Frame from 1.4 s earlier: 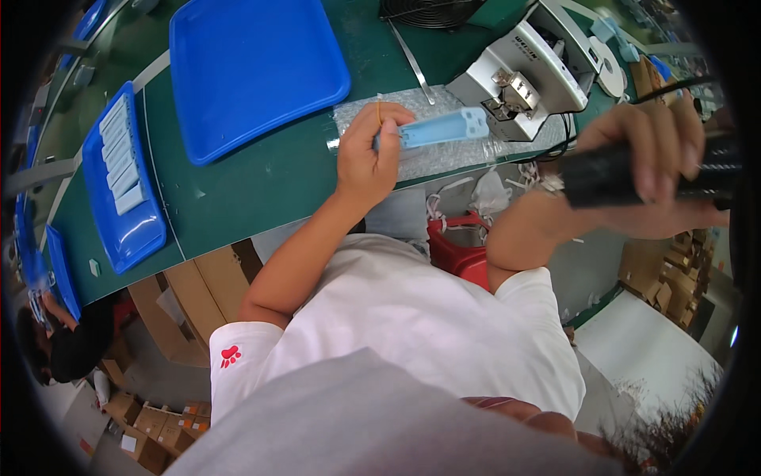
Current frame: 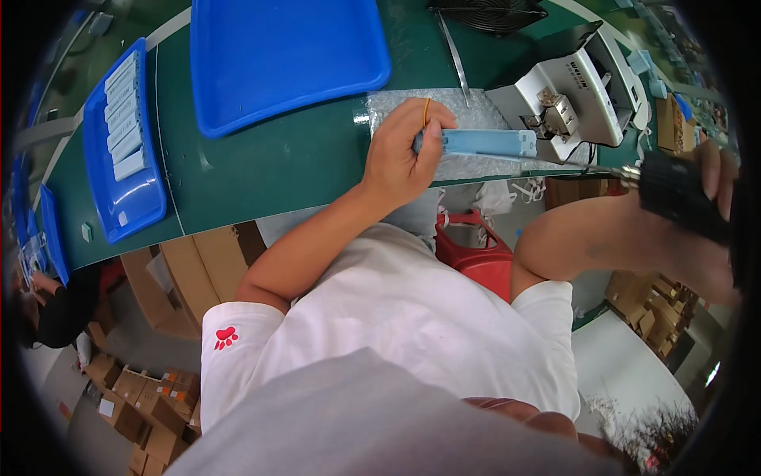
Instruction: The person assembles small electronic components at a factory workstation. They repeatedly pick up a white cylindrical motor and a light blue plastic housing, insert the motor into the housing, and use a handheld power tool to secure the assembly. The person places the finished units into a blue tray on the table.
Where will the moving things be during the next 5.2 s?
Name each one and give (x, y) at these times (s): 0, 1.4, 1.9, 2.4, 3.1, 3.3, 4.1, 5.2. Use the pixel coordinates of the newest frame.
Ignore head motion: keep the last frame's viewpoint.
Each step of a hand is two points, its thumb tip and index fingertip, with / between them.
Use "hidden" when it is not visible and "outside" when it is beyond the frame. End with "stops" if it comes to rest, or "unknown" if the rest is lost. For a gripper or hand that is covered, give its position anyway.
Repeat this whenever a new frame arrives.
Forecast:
black electric screwdriver: hidden (639, 174) (701, 163) (702, 108) stops
light blue assembled motor and housing: (470, 143) (475, 147) (441, 122) (348, 86) outside stops
white cylindrical motor: hidden hidden outside outside outside outside (239, 12) (247, 17)
white cylindrical motor: hidden hidden hidden outside outside outside (218, 22) (218, 22)
light blue plastic housing: hidden hidden (115, 74) (115, 74) (115, 74) (115, 74) (136, 80) (453, 149)
left hand: (437, 122)/(450, 125) (441, 127)/(451, 129) (411, 108)/(424, 113) (328, 89)/(336, 68) unknown

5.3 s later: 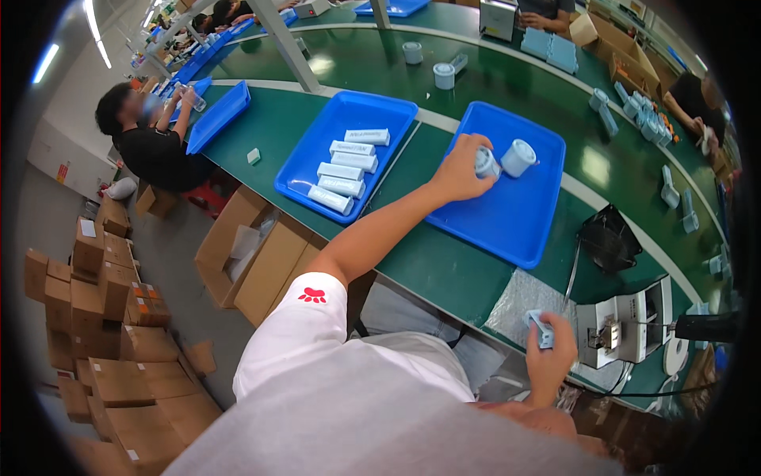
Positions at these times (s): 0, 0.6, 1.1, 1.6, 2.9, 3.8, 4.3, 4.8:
black electric screwdriver: (710, 327) (710, 327) (710, 327) (710, 327) (710, 327) (724, 317) (683, 324) (656, 348)
white cylindrical motor: (484, 164) (480, 253) (472, 263) (480, 261) (518, 296) (527, 316) stops
light blue plastic housing: (540, 330) (551, 241) (526, 256) (515, 263) (542, 303) (569, 311) (570, 326) (567, 318)
left hand: (488, 181)/(489, 149) (495, 242)/(496, 237) (485, 278)/(490, 250) (491, 284)/(498, 248) (515, 305)/(537, 286) (540, 289)/(541, 295) (542, 298)/(539, 310) (537, 287)/(532, 305)
right hand: (536, 328)/(545, 318) (567, 242)/(559, 233) (523, 260)/(539, 246) (491, 272)/(524, 255) (519, 312)/(542, 295) unknown

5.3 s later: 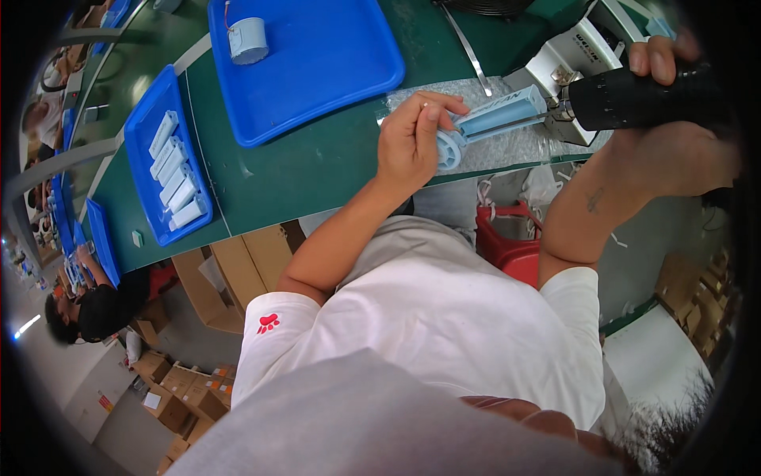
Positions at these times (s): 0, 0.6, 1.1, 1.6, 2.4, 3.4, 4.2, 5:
black electric screwdriver: (644, 99) (676, 146) hidden (688, 151) (656, 144) (705, 108) (657, 111) (646, 125)
white cylindrical motor: (446, 148) (436, 151) (426, 127) (445, 124) hidden (451, 119) (462, 112) (347, 77)
light blue plastic housing: (499, 113) (514, 132) (509, 151) (497, 159) (464, 147) (545, 113) (512, 124) (472, 95)
left hand: (432, 103)/(445, 126) (424, 108)/(436, 127) (421, 80)/(434, 106) (444, 76)/(452, 104) (449, 82)/(459, 102) (450, 62)/(454, 65) (467, 63)/(475, 77) (476, 71)/(481, 75)

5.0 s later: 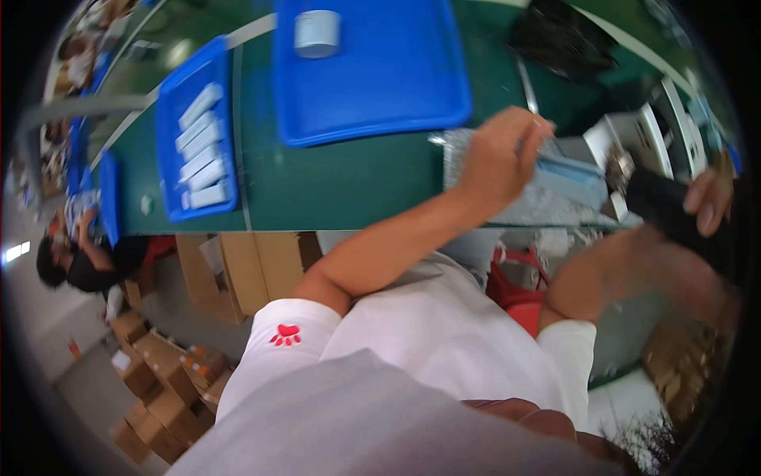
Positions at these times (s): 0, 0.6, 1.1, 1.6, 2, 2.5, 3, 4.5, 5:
white cylindrical motor: (415, 98) (346, 66) (297, 8) outside stops
white cylindrical motor: (317, 33) (317, 33) (317, 33) (296, 137) (263, 240) (325, 195) (381, 179) (359, 200) (364, 195)
light blue plastic housing: (571, 178) (403, 44) outside outside stops
light blue plastic housing: (200, 106) (200, 106) (200, 106) (200, 106) (193, 96) (415, 87) (463, 86) (487, 111) (435, 158)
left hand: (537, 126)/(540, 131) (317, 4)/(328, 16) outside (315, 159)/(310, 106) (282, 238)/(261, 194) (339, 201)/(341, 147) (383, 173)/(387, 143) (373, 229)/(387, 157) (400, 214)/(395, 145)

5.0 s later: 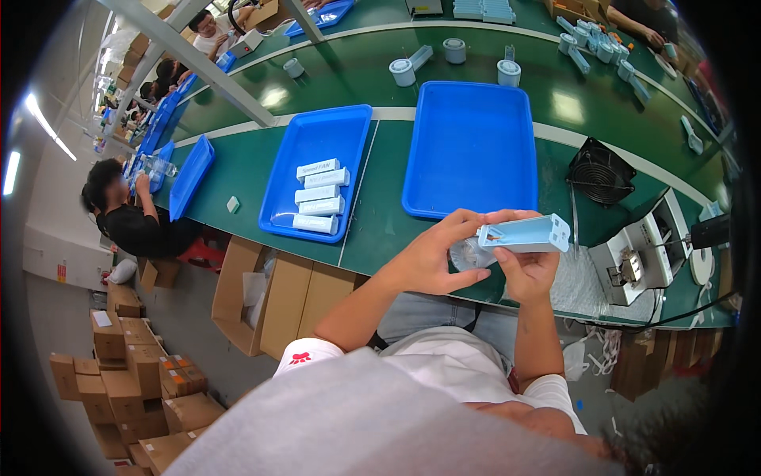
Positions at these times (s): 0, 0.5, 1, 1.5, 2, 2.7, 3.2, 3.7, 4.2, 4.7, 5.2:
black electric screwdriver: (713, 232) (713, 232) (713, 232) (713, 232) (713, 232) (731, 233) hidden (701, 250) (669, 300) (643, 249) (648, 267)
white cylindrical motor: (471, 252) (481, 241) (486, 231) (467, 232) (508, 256) (531, 278) (519, 269) (525, 276) (537, 270) hidden hidden
light blue plastic housing: (523, 234) (541, 236) (545, 231) (504, 229) (532, 246) (566, 278) (560, 260) (571, 275) (581, 272) (581, 283) (580, 293)
left hand: (484, 277)/(493, 229) (506, 278)/(498, 213) (511, 252)/(502, 199) (502, 247)/(491, 205) (524, 272)/(524, 232) (550, 289)/(553, 251) (550, 278)/(548, 260) (560, 293)/(556, 273) (553, 256)/(556, 258) (547, 256)/(558, 253) (547, 263)/(560, 260)
right hand: (495, 250)/(507, 221) (507, 250)/(526, 216) (511, 241)/(539, 211) (490, 240)/(514, 219) (521, 268)/(535, 245) (543, 292)/(553, 263) unknown

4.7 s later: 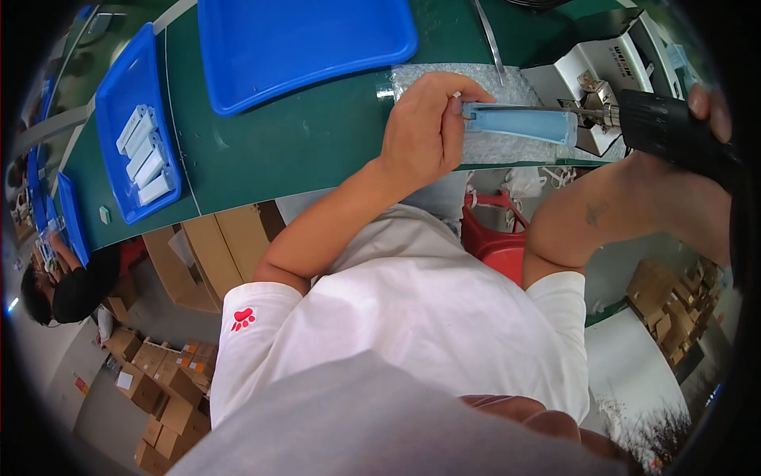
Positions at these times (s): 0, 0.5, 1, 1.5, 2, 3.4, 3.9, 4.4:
black electric screwdriver: (680, 137) (678, 165) (722, 248) (719, 138) (689, 152) hidden (711, 182) hidden
light blue plastic housing: (520, 123) (520, 137) (500, 100) (500, 111) (517, 125) (509, 122) (517, 124) (515, 126)
left hand: (452, 94)/(470, 87) (456, 105)/(476, 98) (436, 81)/(453, 68) (440, 91)/(459, 82) (451, 94)/(473, 86) (449, 91)/(469, 79) (449, 96)/(470, 86) (451, 97)/(470, 88)

